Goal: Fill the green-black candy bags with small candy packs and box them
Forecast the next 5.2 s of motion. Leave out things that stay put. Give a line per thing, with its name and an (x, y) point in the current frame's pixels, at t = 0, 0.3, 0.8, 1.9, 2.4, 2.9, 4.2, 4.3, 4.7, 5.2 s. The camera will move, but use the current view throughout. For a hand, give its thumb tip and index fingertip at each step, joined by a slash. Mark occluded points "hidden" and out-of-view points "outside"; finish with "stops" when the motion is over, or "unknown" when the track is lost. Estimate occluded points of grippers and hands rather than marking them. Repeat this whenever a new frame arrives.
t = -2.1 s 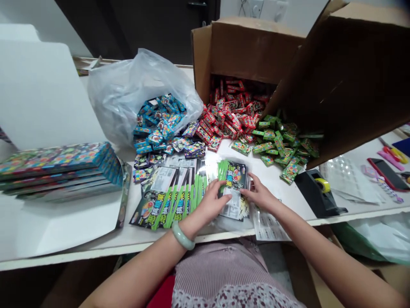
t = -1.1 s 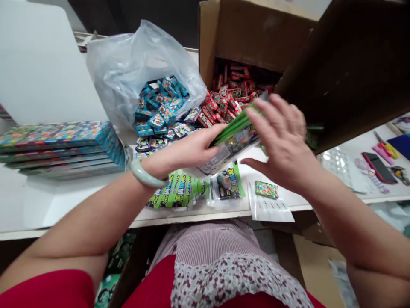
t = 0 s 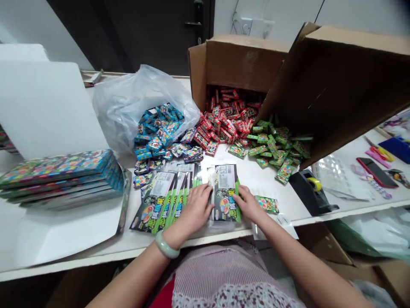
stack of green-black candy bags: (225, 193) (230, 194) (222, 196) (227, 183) stops
clear plastic sleeve with green candy pack: (268, 207) (268, 207) (268, 207) (268, 207) (267, 198) (267, 200) (268, 205) (268, 205) (270, 208) (266, 206)
left hand: (212, 203)/(215, 189) (213, 201)/(214, 187) (211, 197)/(212, 187) (255, 180)/(256, 174) (257, 182)/(258, 180) (260, 182)/(258, 182) (263, 185)/(258, 185) (264, 185)/(259, 187) (260, 186)/(258, 185) (258, 185)/(256, 185)
right hand: (233, 195)/(230, 189) (237, 195)/(233, 192) (233, 204)/(233, 188) (280, 185)/(281, 180) (280, 188)/(279, 188) (279, 187)/(280, 189) (276, 192)/(279, 194) stops

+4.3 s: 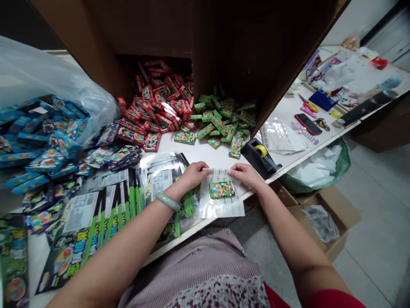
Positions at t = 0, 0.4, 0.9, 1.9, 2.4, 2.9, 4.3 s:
left hand: (212, 171)/(209, 174) (209, 173)/(208, 172) (209, 173)/(207, 173) (207, 172)/(208, 164) (206, 171)/(208, 167) (145, 187)/(139, 178) (97, 283)/(111, 248)
right hand: (228, 173)/(231, 175) (227, 174)/(231, 175) (228, 174)/(232, 176) (228, 175)/(229, 166) (227, 182)/(225, 177) (199, 181)/(195, 180) (110, 296)/(121, 264)

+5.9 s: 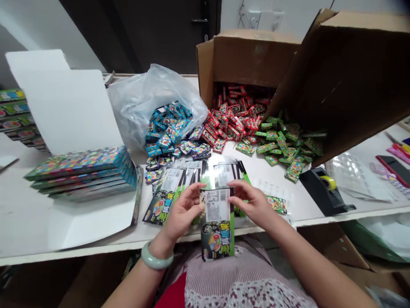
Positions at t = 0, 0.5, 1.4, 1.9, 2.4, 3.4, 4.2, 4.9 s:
green-black candy bag: (217, 221) (216, 223) (215, 228) (215, 220) (220, 219) (213, 226) (194, 194) (212, 190)
small green candy pack: (245, 149) (245, 149) (245, 149) (245, 149) (245, 149) (245, 149) (242, 145) (226, 171)
left hand: (207, 202)/(206, 186) (204, 193)/(207, 187) (206, 203)/(209, 200) (204, 191)/(202, 190) (209, 190)/(207, 189) (214, 196)/(209, 194) (168, 170)/(165, 168) (208, 173)/(204, 160)
right hand: (231, 198)/(230, 185) (230, 193)/(228, 188) (228, 203)/(226, 202) (286, 184)/(281, 179) (296, 197)/(295, 197) (213, 192)/(216, 193) (242, 152)/(240, 152) (231, 172)/(230, 172)

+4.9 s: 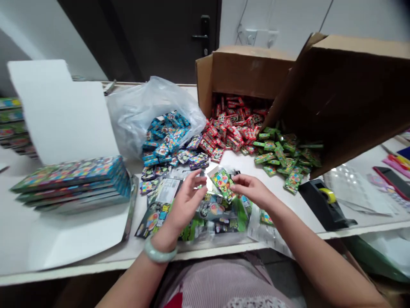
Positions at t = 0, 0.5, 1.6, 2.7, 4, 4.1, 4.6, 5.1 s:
green-black candy bag: (208, 206) (208, 206) (218, 208) (208, 208) (183, 199) (183, 198) (184, 195) (192, 201)
small green candy pack: (224, 183) (214, 212) (250, 197) (233, 204) hidden hidden hidden hidden
small red candy pack: (217, 155) (217, 155) (217, 155) (217, 155) (216, 155) (217, 156) (219, 157) (213, 192)
left hand: (204, 188)/(201, 173) (206, 200)/(203, 197) (204, 228)/(216, 197) (200, 229)/(203, 192) (182, 215)/(178, 185) (182, 213)/(178, 183) (184, 209)/(178, 179) (191, 221)/(187, 186)
right hand: (229, 186)/(228, 185) (215, 222)/(218, 216) (249, 212)/(249, 188) (235, 220)/(228, 195) (214, 162)/(216, 159) (214, 164)/(216, 157) (219, 168)/(218, 155) (221, 208)/(208, 190)

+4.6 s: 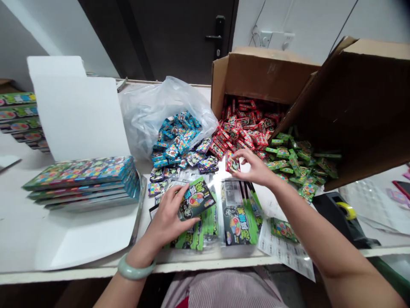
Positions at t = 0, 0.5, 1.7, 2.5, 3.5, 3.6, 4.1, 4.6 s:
green-black candy bag: (196, 199) (204, 206) (207, 212) (198, 208) (193, 203) (195, 205) (202, 209) (211, 216)
small red candy pack: (232, 162) (229, 205) (234, 194) hidden hidden hidden hidden hidden
small purple candy pack: hidden hidden hidden hidden (240, 179) (234, 184) (244, 184) (233, 213)
left hand: (195, 214)/(191, 183) (202, 228)/(200, 191) (206, 235)/(206, 195) (199, 229)/(194, 193) (194, 221)/(188, 190) (195, 222)/(190, 191) (201, 227)/(199, 193) (205, 238)/(207, 199)
right hand: (233, 173)/(231, 159) (239, 218)/(224, 198) (240, 209)/(231, 191) (220, 195)/(211, 189) (235, 185)/(234, 173) (232, 188)/(233, 175) (243, 197)/(240, 173) (242, 225)/(225, 203)

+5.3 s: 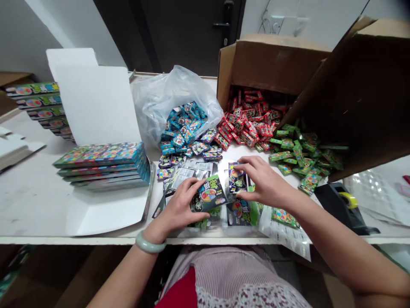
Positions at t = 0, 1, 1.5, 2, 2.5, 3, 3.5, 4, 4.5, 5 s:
green-black candy bag: (208, 194) (191, 190) (178, 188) (203, 189) (207, 193) (214, 199) (229, 215) (231, 228) stops
small blue candy pack: hidden (186, 131) (207, 138) (239, 184) (247, 175) (235, 197) hidden hidden hidden hidden
left hand: (206, 213)/(206, 179) (193, 210)/(183, 176) (183, 204)/(173, 175) (203, 206)/(201, 177) (205, 209)/(206, 179) (211, 218)/(210, 186) (216, 202)/(208, 179) (218, 198)/(218, 193) (225, 197)/(223, 199) (224, 211)/(225, 208)
right hand: (239, 191)/(233, 170) (187, 136)/(189, 131) (206, 145)/(208, 148) (243, 173)/(237, 164) (244, 190)/(245, 165) (235, 217)/(226, 184) (240, 189)/(246, 174) (243, 198)/(243, 192) (236, 200)/(241, 202) (241, 212)/(241, 210)

